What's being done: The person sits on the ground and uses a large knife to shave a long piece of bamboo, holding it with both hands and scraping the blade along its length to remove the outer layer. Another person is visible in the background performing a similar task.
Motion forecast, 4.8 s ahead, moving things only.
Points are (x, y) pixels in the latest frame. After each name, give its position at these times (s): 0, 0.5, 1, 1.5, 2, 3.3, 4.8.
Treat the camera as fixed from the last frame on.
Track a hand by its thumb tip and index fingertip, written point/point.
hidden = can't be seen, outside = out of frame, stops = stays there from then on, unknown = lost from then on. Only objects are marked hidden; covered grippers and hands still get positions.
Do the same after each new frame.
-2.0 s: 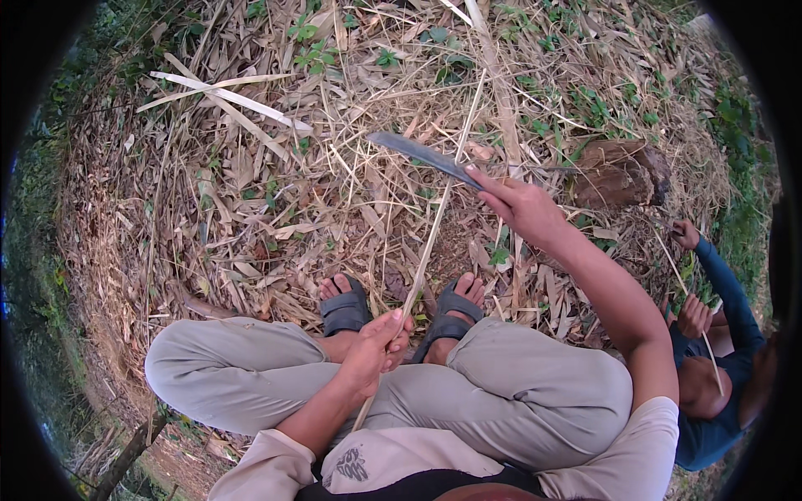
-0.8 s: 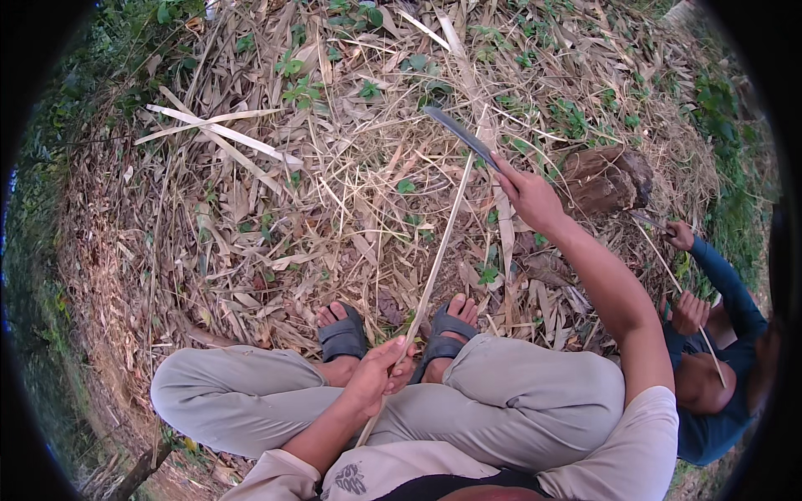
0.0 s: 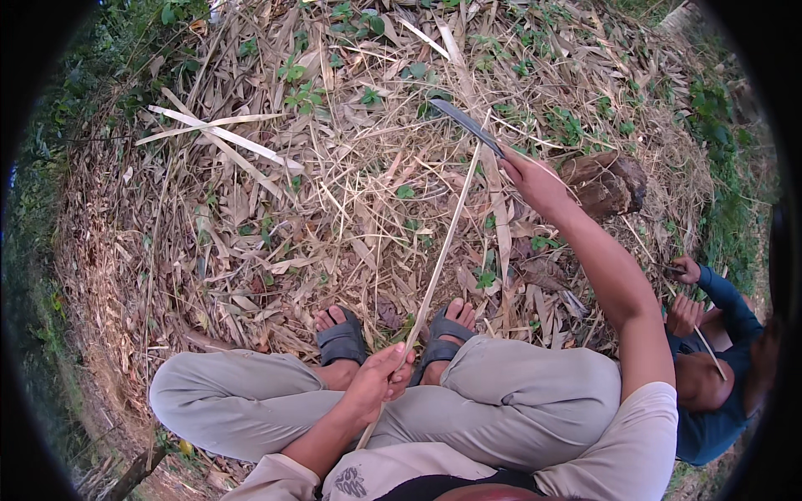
machete with orange handle: (485, 138) (466, 168) (482, 142) (491, 134) (497, 133) (382, 335) (392, 278)
long bamboo strip: (435, 278) (421, 279) (424, 279) (426, 286) (424, 283) (404, 269) (407, 257)
left hand: (399, 343)/(410, 360) (393, 341)/(404, 356) (395, 341)/(405, 357) (396, 341)/(406, 357) (390, 345)/(402, 364) (375, 327)/(394, 351) (376, 322)/(388, 351)
right hand: (501, 168)/(495, 142) (485, 193)/(478, 169) (499, 165)/(495, 142) (507, 163)/(504, 142) (512, 156)/(513, 141) (426, 346)/(396, 323) (435, 295)/(409, 270)

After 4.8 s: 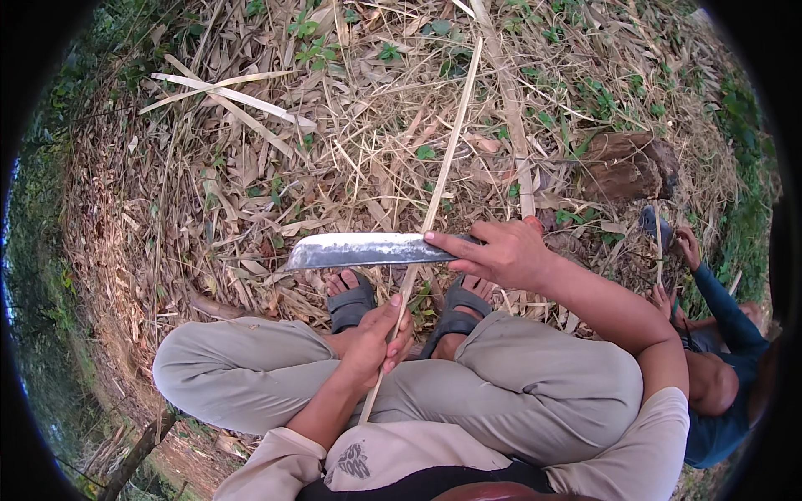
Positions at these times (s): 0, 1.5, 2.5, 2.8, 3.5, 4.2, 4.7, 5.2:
machete with orange handle: (411, 248) (414, 245) (425, 237) (424, 234) (474, 148) (487, 148) (430, 176) (384, 127)
long bamboo strip: (427, 225) (428, 231) (424, 228) (428, 226) (445, 224) (466, 198) (439, 211) (427, 179)
left hand: (391, 295)/(402, 326) (395, 295)/(404, 324) (404, 300)/(397, 318) (409, 297)/(400, 315) (434, 303)/(423, 310) (450, 259)/(439, 270) (415, 269)/(409, 276) (390, 262)/(383, 272)
right hand: (456, 269)/(429, 241) (451, 270)/(424, 246) (442, 266)/(422, 238) (442, 263)/(423, 234) (497, 185)/(486, 151) (500, 194)/(502, 145) (474, 231)/(440, 174) (448, 179)/(357, 108)

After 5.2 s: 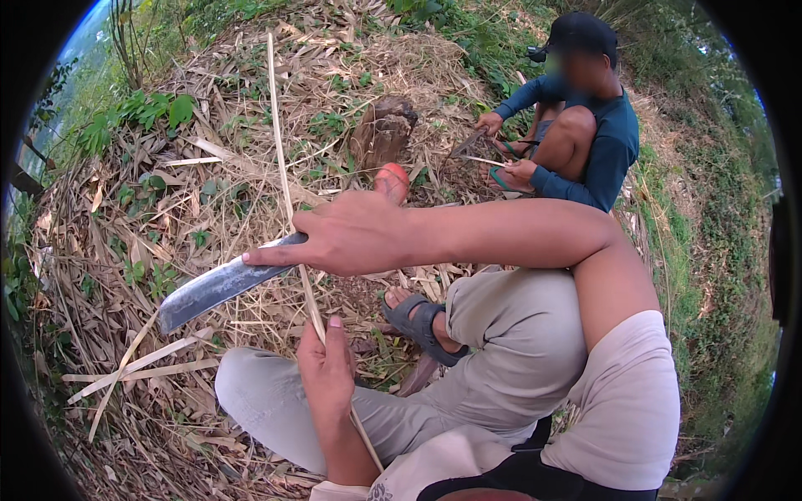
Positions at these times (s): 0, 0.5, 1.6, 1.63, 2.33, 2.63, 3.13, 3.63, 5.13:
machete with orange handle: (263, 261) (201, 277) (276, 258) (279, 261) (260, 288) (254, 280) (255, 292) (250, 288) (231, 263)
long bamboo strip: (302, 266) (211, 283) (287, 263) (290, 266) (287, 292) (278, 289) (265, 302) (266, 297) (251, 306)
left hand: (333, 319)/(337, 328) (237, 316)/(262, 324) (279, 266)/(287, 259) (280, 267)/(290, 260) (270, 284)/(286, 283) (271, 280)/(283, 279) (257, 299)/(267, 298) (246, 300)/(272, 294) (245, 305)/(264, 308)
right hand: (310, 252)/(246, 262) (250, 266)/(197, 281) (312, 265)/(272, 243) (314, 267)/(274, 246) (299, 287)/(258, 270) (289, 283)/(247, 266) (284, 304)/(250, 285) (278, 298)/(245, 282) (258, 279)/(221, 267)

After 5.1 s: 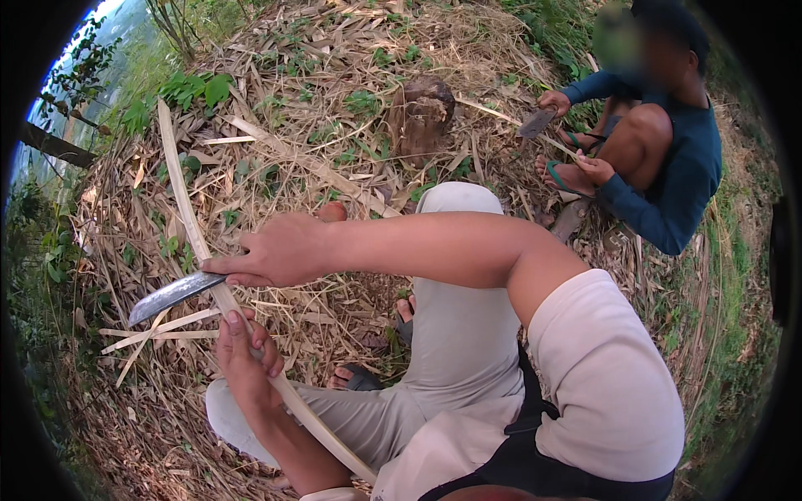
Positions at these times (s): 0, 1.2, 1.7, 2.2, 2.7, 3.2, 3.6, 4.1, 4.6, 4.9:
machete with orange handle: (213, 274) (210, 239) (230, 306) (248, 135) (242, 308) (243, 278) (308, 67) (233, 307) (219, 249) (224, 269)
long bamboo strip: (233, 313) (239, 329) (250, 319) (247, 323) (259, 319) (262, 331) (252, 343) (252, 329) (261, 307) (266, 304)
left hand: (226, 313)/(247, 315) (225, 309)/(242, 306) (242, 308)/(264, 312) (248, 324)/(266, 325) (258, 309)/(277, 313) (251, 305)/(271, 307) (255, 341)/(274, 344) (248, 322)/(261, 313) (271, 320)/(280, 312) (277, 318)/(284, 310)
right hand: (237, 291)/(206, 277) (247, 247)/(212, 227) (270, 299)/(226, 295) (266, 156)/(240, 133) (280, 298)/(236, 300) (281, 266)/(239, 264) (317, 89)/(309, 72) (260, 312)/(214, 286) (243, 271)/(250, 251) (256, 267)/(258, 258)

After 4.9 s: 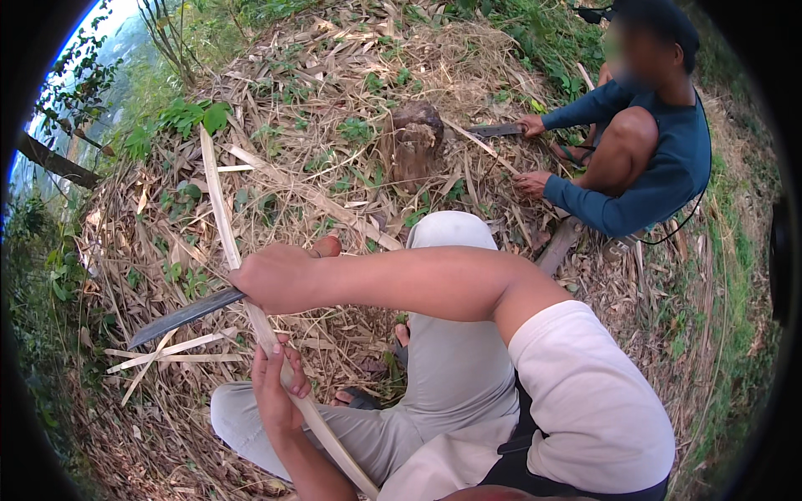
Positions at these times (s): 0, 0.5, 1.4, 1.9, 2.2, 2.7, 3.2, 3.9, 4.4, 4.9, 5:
machete with orange handle: (223, 298) (214, 238) (232, 272) (244, 324) (237, 350) (242, 368) (241, 374) (218, 275) (228, 166) (262, 130) (258, 129)
long bamboo strip: (263, 332) (267, 332) (264, 329) (251, 341) (251, 361) (255, 357) (251, 351) (244, 348) (268, 345) (291, 350) (287, 349)
left hand: (274, 345)/(281, 337) (274, 345)/(283, 339) (256, 344)/(280, 336) (249, 348)/(260, 344) (250, 357)/(256, 352) (252, 363)/(267, 363) (262, 361)/(271, 366) (247, 352)/(260, 361) (274, 361)/(283, 365) (301, 370)/(310, 376) (300, 371)/(308, 378)
right hand: (253, 296)/(255, 288) (244, 244)/(248, 234) (251, 279)/(260, 266) (255, 338)/(247, 303) (260, 359)/(222, 324) (270, 360)/(231, 365) (269, 368)/(230, 365) (250, 280)/(215, 271) (246, 183)/(230, 163) (271, 133)/(274, 123) (266, 136)/(267, 124)

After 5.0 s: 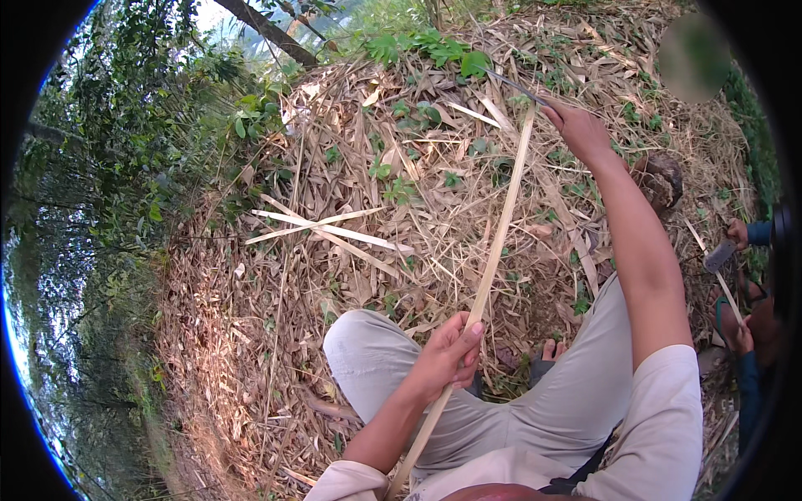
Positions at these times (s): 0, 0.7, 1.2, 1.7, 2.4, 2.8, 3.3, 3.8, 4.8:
machete with orange handle: (536, 99) (509, 104) (506, 138) (485, 179) (480, 202) (495, 230) (484, 245) (481, 251) (517, 129)
long bamboo strip: (481, 298) (448, 293) (457, 299) (448, 284) (468, 287) (482, 306) (474, 314) (472, 314) (464, 267)
left hand: (479, 323)/(479, 332) (429, 356)/(435, 361) (454, 336)/(451, 332) (433, 338)/(428, 331) unknown
right hand: (544, 110)/(544, 100) (525, 118)/(523, 105) (481, 126)/(489, 150) (477, 202)/(479, 198) (480, 226)/(478, 220) (497, 256)/(493, 249) (486, 272)/(486, 264) (484, 275)/(478, 267) (517, 158)/(508, 145)

